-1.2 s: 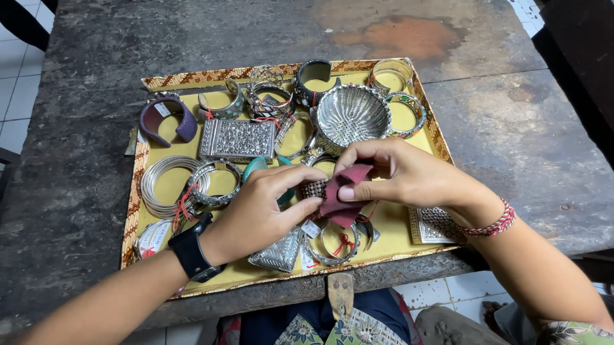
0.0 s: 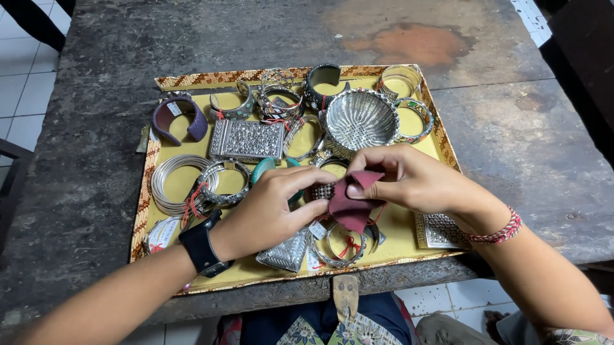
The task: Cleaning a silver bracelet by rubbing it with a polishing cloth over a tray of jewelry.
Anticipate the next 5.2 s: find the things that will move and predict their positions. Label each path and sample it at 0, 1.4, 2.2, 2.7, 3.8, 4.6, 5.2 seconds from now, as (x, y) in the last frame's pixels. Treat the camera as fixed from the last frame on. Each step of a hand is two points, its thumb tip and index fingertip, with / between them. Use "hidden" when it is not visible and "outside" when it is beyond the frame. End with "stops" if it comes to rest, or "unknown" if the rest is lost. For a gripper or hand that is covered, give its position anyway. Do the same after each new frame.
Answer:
left hand: (322, 199)/(339, 184) (320, 200)/(339, 184) (322, 200)/(338, 189) (323, 198)/(340, 185) (320, 204)/(341, 190) (329, 213)/(326, 203) (331, 215)/(319, 207)
right hand: (347, 195)/(347, 191) (346, 200)/(347, 191) (346, 188)/(347, 193) (348, 193)/(350, 194) (346, 196)/(352, 202) (359, 186)/(370, 198) (359, 195)/(378, 198)

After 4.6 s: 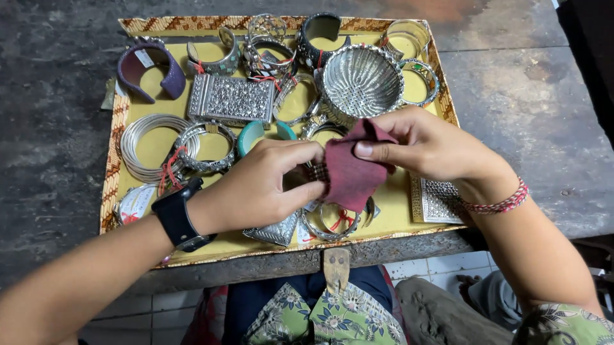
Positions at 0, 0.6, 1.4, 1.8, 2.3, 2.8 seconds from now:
silver bracelet watch: (320, 172) (316, 172) (341, 167) (337, 158) (331, 139) (322, 126)
maroon polishing cloth: (357, 166) (358, 170) (386, 90) (423, 68) (433, 98) (381, 141)
left hand: (325, 185)/(321, 174) (327, 186)/(313, 178) (330, 187)/(319, 181) (329, 177)/(311, 174) (320, 164)/(330, 133) (314, 144)/(319, 151)
right hand: (359, 155)/(369, 169) (358, 165)/(378, 169) (406, 78)/(398, 87) (430, 66)/(427, 48) (426, 94)/(420, 82) (378, 130)/(371, 126)

